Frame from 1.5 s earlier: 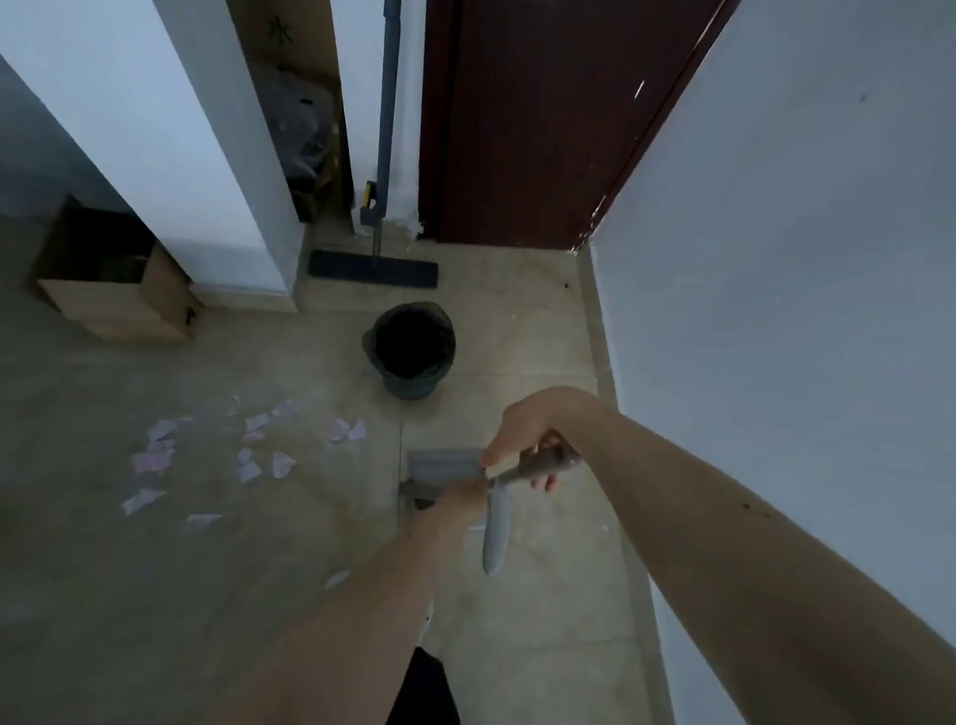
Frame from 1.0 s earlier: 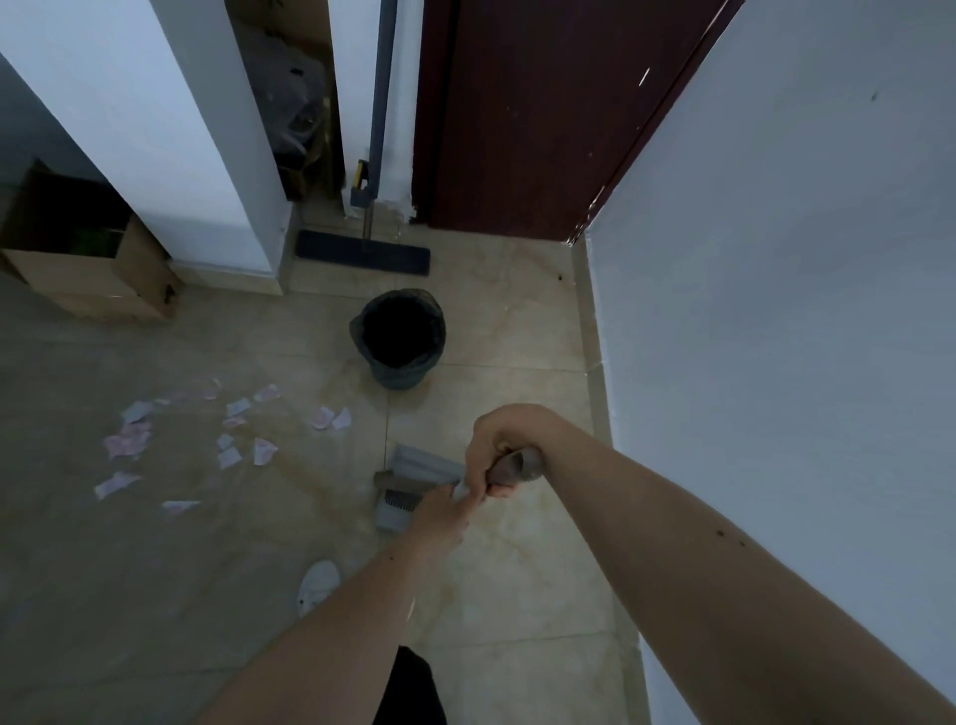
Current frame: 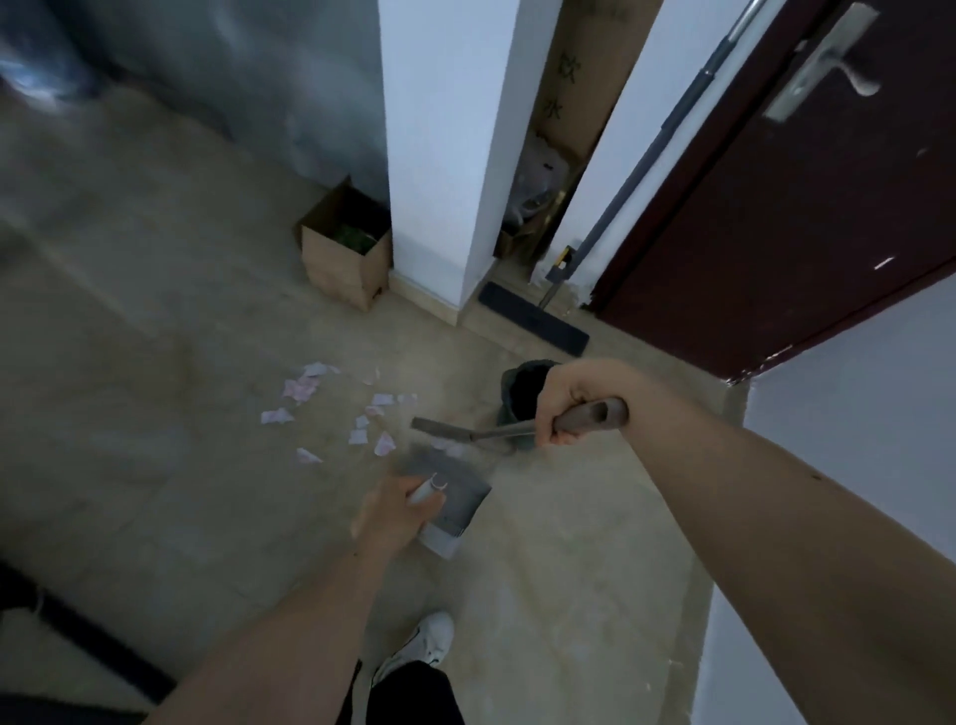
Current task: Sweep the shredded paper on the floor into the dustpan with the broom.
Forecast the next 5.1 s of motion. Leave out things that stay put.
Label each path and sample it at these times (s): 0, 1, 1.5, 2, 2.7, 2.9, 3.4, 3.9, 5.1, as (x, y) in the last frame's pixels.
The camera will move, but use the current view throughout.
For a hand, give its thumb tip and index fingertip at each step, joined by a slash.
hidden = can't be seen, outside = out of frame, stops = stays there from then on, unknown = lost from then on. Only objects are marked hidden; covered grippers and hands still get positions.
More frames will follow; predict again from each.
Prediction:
broom with brown handle: (503, 431) (257, 306) (276, 305) (284, 363) (216, 426) (211, 419) (239, 385) (340, 374) (309, 494)
grey long-handled dustpan: (453, 493) (111, 443) (111, 423) (111, 422) (116, 439) (118, 442) (99, 455) (147, 504) (203, 520)
shredded paper scraps: (332, 410) (332, 410) (332, 410) (332, 410) (332, 410) (332, 410) (232, 476) (250, 511) (281, 506)
left hand: (442, 495)/(424, 518) (84, 440)/(66, 469) (57, 427)/(43, 443) (49, 423)/(29, 431) (63, 421)/(40, 444) (68, 422)/(53, 440) (48, 446)/(29, 458) (76, 501)/(67, 513) (180, 491)/(154, 512)
right hand: (547, 440)/(552, 437) (280, 341)/(279, 339) (301, 334)/(293, 334) (301, 395)/(303, 395) (246, 436)/(250, 444) (246, 422)/(251, 428) (281, 395)/(281, 400) (371, 389)/(363, 392) (341, 498)/(338, 504)

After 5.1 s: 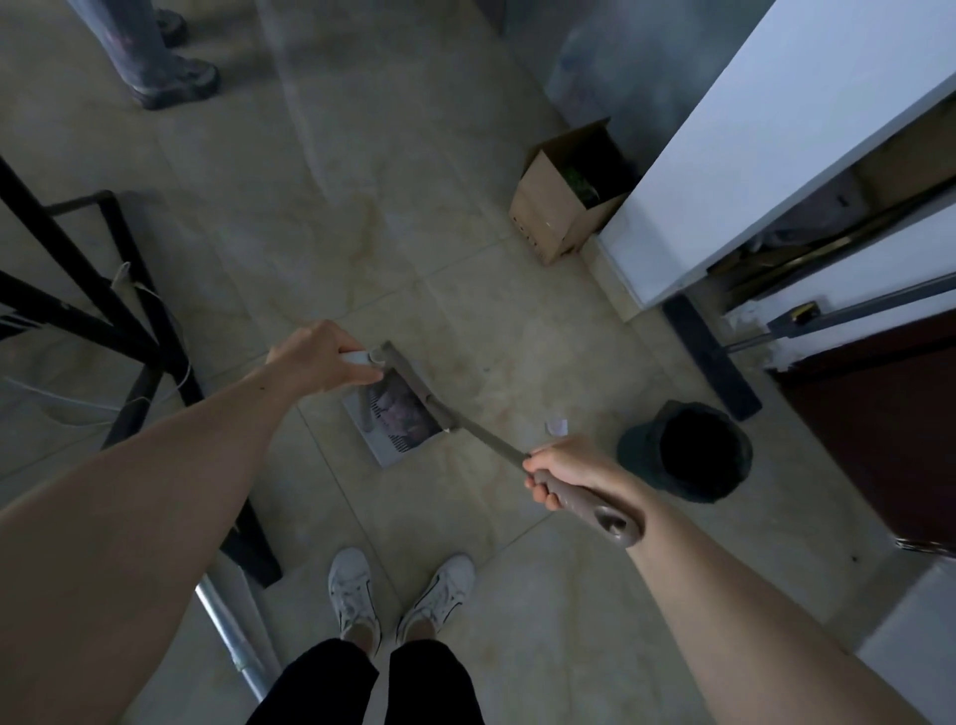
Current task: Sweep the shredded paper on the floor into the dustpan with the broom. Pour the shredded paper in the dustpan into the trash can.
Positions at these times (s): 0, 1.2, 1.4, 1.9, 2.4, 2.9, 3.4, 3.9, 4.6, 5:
broom with brown handle: (497, 445) (635, 493) (621, 499) (565, 492) (595, 498) (624, 499) (680, 515) (833, 550) outside outside
grey long-handled dustpan: (393, 416) (446, 455) (463, 456) (467, 465) (473, 469) (490, 479) (565, 492) (700, 442) (909, 531) (928, 558)
shredded paper scraps: (397, 410) (460, 455) (474, 454) (465, 461) (473, 463) (483, 466) (551, 469) (660, 405) (787, 442) (813, 473)
left hand: (384, 374)/(359, 384) (443, 420)/(430, 409) (470, 424)/(455, 415) (482, 428)/(460, 427) (474, 437)/(447, 428) (521, 427)/(484, 451) (556, 469)/(544, 470) (643, 484)/(627, 481) (759, 662)/(731, 628) (697, 719)/(707, 673)
right hand: (527, 469)/(525, 475) (648, 519)/(644, 517) (637, 533)/(636, 536) (610, 524)/(616, 541) (646, 528)/(651, 548) (657, 530)/(664, 550) (717, 562)/(727, 587) (851, 631)/(848, 638) outside outside

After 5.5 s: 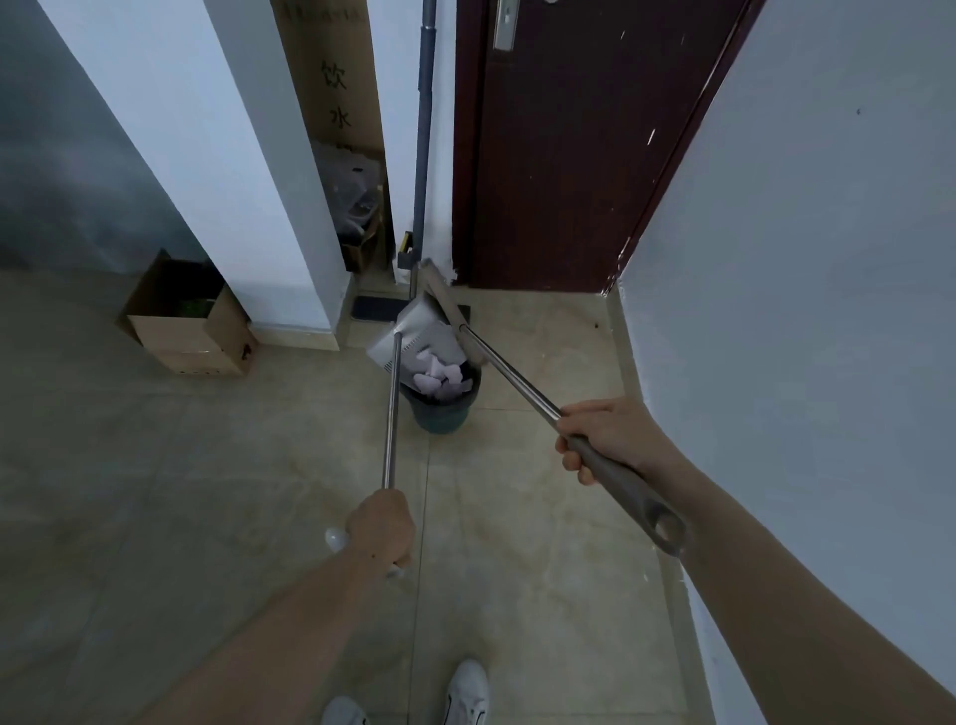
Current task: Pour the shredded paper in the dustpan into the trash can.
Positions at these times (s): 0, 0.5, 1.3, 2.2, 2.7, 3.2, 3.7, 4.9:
broom with brown handle: (523, 386) (525, 385) (417, 298) (355, 403) (430, 448) (506, 447) (518, 447) (470, 440)
grey long-handled dustpan: (415, 344) (419, 346) (340, 329) (279, 467) (351, 476) (436, 476) (459, 476) (424, 461)
left hand: (392, 536)/(389, 518) (390, 526)/(388, 511) (382, 403)/(368, 426) (367, 420)/(379, 438) (438, 452)/(444, 460) (517, 455)/(519, 467) (518, 457)/(523, 478) (458, 439)/(468, 478)
right hand: (557, 427)/(547, 425) (560, 427)/(550, 426) (446, 322)/(439, 330) (386, 378)/(399, 398) (459, 425)/(464, 440) (524, 434)/(527, 443) (534, 442)/(535, 448) (473, 417)/(471, 448)

